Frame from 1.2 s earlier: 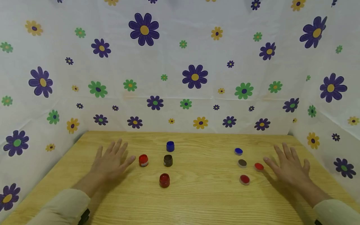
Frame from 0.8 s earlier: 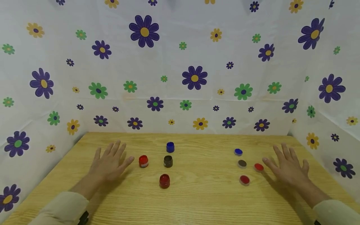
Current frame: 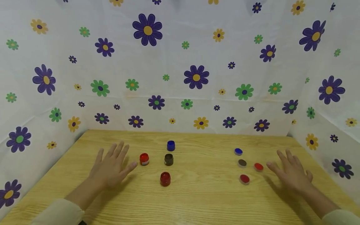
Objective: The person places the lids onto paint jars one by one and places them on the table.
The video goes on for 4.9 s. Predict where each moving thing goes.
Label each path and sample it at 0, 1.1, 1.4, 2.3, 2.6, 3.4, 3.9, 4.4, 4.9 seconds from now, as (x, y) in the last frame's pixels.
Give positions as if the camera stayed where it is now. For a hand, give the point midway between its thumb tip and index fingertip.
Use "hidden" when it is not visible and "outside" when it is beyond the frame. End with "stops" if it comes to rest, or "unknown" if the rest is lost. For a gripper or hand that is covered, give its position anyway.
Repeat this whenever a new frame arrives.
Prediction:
dark red paint jar: (165, 179) (165, 179) (165, 179) (165, 179) (165, 179) (167, 180) (172, 178) (182, 182) (190, 181)
dark red jar lid: (245, 179) (245, 179) (245, 179) (245, 179) (245, 179) (241, 178) (235, 178) (217, 181) (209, 182)
right hand: (262, 153) (240, 159) (233, 160) (233, 171) (234, 174) (230, 176) (224, 175) (208, 178) (201, 180)

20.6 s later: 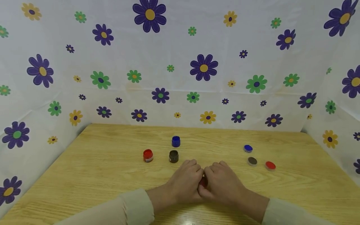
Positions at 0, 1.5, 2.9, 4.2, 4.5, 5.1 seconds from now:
dark red paint jar: (203, 183) (230, 176) (233, 165) stops
dark red jar lid: (204, 181) (230, 172) (234, 161) stops
dark olive paint jar: (174, 156) (174, 156) (174, 156) (175, 159) (174, 162) (175, 165)
dark olive jar lid: (253, 161) (253, 161) hidden (251, 163) (251, 165) (245, 173)
left hand: (197, 181) (171, 168) (168, 158) (169, 159) (168, 161) (169, 164)
right hand: (198, 179) (221, 172) (234, 160) (240, 162) (240, 164) (233, 171)

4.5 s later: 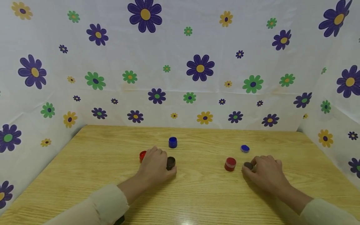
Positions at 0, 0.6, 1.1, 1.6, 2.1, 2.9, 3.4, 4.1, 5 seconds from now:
dark olive paint jar: (170, 163) (172, 166) (174, 167) (183, 169) (189, 171) (192, 174) stops
dark olive jar lid: (248, 166) (242, 174) (230, 177) (218, 177) (206, 176) (197, 171) stops
left hand: (165, 163) (166, 166) (168, 167) (176, 168) (181, 170) (186, 173) (189, 171) (191, 171) (187, 172)
right hand: (237, 165) (231, 172) (219, 175) (208, 175) (197, 174) (190, 169) stops

